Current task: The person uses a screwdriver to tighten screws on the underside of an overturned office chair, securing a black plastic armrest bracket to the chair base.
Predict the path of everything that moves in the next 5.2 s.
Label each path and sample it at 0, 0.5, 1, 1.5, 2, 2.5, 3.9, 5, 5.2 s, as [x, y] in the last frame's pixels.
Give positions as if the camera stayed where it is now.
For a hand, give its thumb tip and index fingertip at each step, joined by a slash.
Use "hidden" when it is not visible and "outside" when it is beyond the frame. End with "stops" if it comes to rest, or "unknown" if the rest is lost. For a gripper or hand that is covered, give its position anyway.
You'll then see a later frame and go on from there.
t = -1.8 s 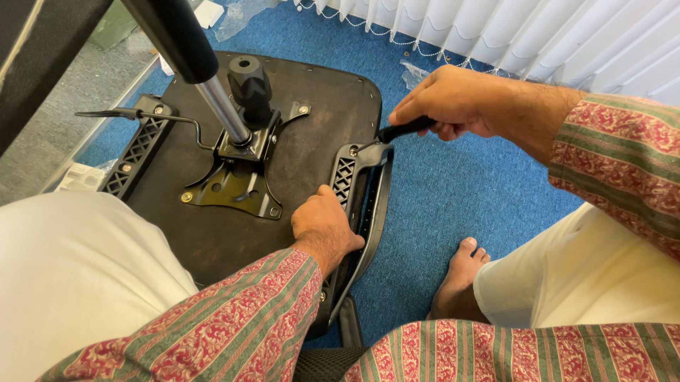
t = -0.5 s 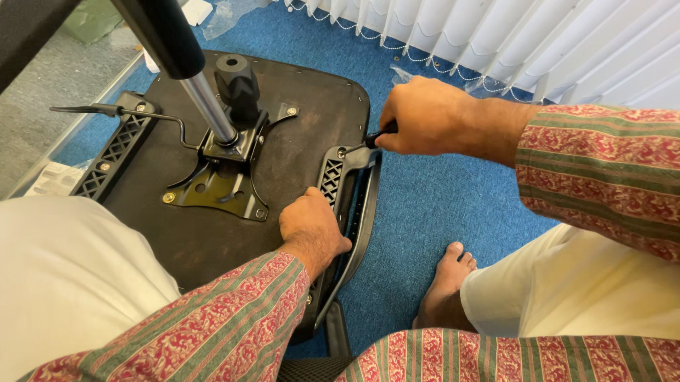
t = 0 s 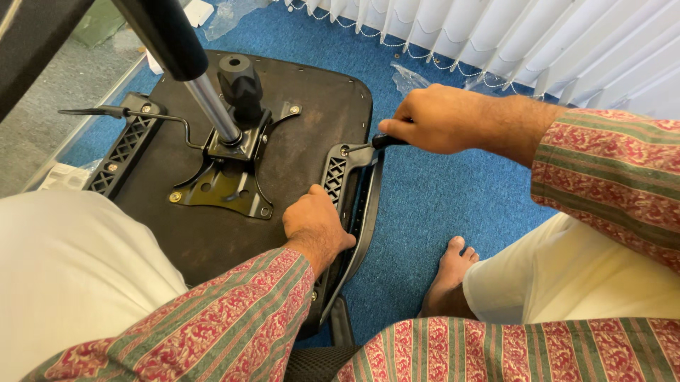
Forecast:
black-handled screwdriver: [382, 140] [383, 143] [380, 137] [380, 141] [378, 138] [366, 141] [381, 143] [381, 137] [382, 136]
right hand: [387, 131]/[403, 135] [388, 141]/[421, 155] [386, 131]/[391, 140] [386, 135]/[396, 147] [378, 130]/[408, 143] [373, 134]/[395, 134] [396, 132]/[396, 137] [378, 124]/[401, 141] [384, 131]/[408, 147]

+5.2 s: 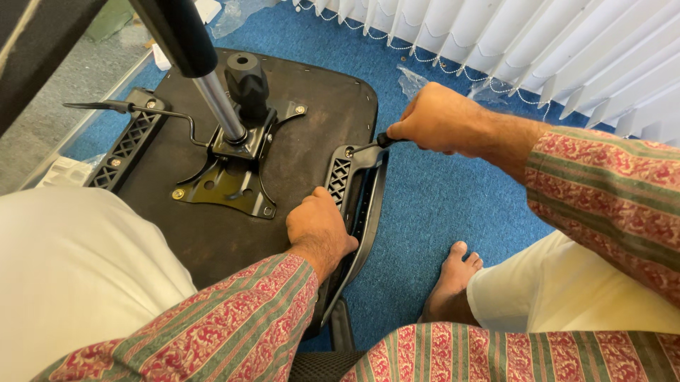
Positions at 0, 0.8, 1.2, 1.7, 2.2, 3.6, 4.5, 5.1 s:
black-handled screwdriver: [387, 139] [384, 142] [371, 159] [334, 162] [334, 148] [329, 122] [332, 137] hidden
left hand: [355, 243]/[313, 204] [356, 244]/[314, 204] [360, 169]/[332, 179] [332, 167]/[337, 181] [323, 153]/[308, 164] [339, 111]/[319, 115] [339, 144]/[311, 128] [355, 128]/[337, 132]
right hand: [389, 134]/[413, 150] [394, 147]/[395, 139] [371, 169]/[395, 180] [357, 178]/[355, 172] [355, 174]/[352, 202] [352, 173]/[347, 195] [350, 172]/[337, 191] [357, 174]/[342, 194]

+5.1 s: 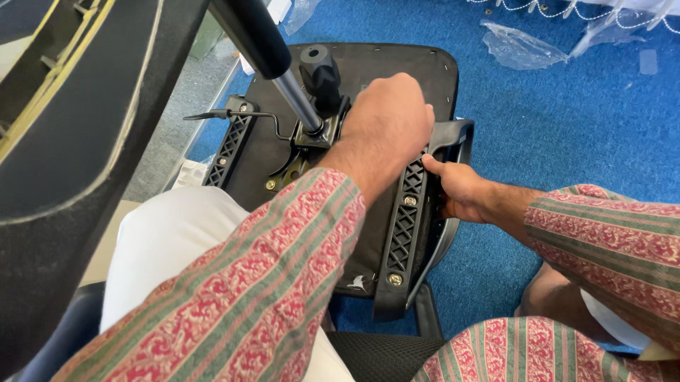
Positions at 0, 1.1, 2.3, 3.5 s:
black-handled screwdriver: hidden [399, 121] hidden [408, 134]
left hand: [424, 112]/[405, 119] [400, 120]/[375, 110] [421, 109]/[404, 104] [402, 130]/[369, 141]

